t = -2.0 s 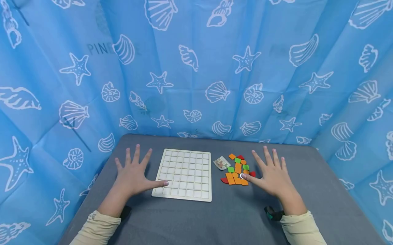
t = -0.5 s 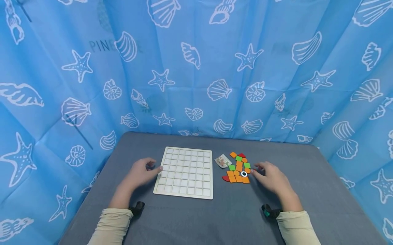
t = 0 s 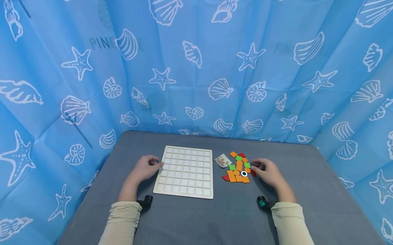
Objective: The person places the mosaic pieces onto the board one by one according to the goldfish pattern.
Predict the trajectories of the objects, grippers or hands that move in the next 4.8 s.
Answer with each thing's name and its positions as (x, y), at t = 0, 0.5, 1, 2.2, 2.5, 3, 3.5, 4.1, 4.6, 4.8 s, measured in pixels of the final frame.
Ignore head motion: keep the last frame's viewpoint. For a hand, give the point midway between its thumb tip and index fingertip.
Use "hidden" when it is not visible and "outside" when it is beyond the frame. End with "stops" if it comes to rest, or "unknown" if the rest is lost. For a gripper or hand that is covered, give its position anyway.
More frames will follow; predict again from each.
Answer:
green square tile: (247, 165) (247, 165) (247, 164) (247, 165) (247, 164) (248, 162) (244, 159) (216, 159) (207, 164) (207, 164)
right hand: (255, 165) (252, 165) (253, 166) (253, 166) (253, 165) (254, 164) (250, 160) (222, 160) (212, 164) (212, 165)

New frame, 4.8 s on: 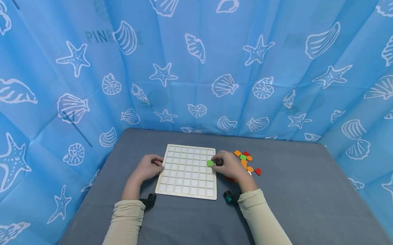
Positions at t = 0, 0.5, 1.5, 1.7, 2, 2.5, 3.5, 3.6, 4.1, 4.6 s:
right hand: (215, 165) (215, 164) (238, 154) (245, 154) (247, 157) stops

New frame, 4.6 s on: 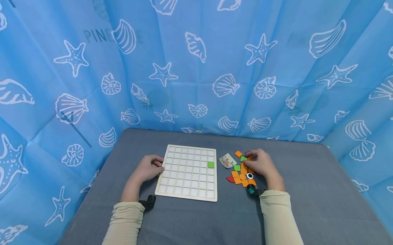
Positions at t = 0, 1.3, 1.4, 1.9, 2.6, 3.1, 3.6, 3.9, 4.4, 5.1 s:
green square tile: (243, 159) (244, 157) (245, 157) (234, 155) (207, 162) (204, 163) stops
right hand: (248, 159) (248, 158) (248, 158) (237, 155) (209, 163) (206, 164) (205, 165) (207, 163) (225, 158) (239, 168)

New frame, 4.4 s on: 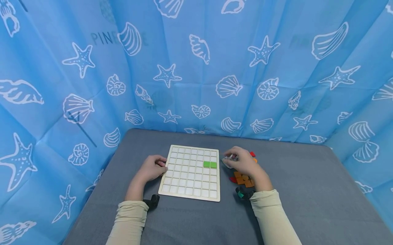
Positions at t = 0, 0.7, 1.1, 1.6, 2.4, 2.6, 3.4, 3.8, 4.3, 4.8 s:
green square tile: (240, 168) (240, 168) (240, 168) (240, 168) (240, 168) (239, 167) (217, 159) (209, 157) (207, 158) (206, 158)
right hand: (228, 158) (242, 168) (243, 169) (243, 169) (243, 168) (242, 168) (220, 159) (213, 157) (210, 158) (209, 159)

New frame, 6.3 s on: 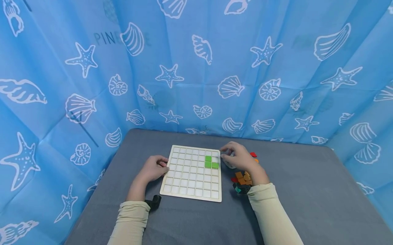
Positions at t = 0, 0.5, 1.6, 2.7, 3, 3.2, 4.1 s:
right hand: (224, 154) (240, 156) (252, 167) (250, 166) (250, 166) (250, 166) (247, 162)

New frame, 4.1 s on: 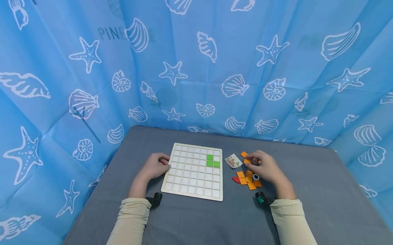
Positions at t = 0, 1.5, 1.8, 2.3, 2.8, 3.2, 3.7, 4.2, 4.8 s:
orange square tile: (247, 161) (202, 167) stops
right hand: (249, 162) (204, 169) (204, 169) (204, 169) (213, 163) (234, 160) (244, 171) stops

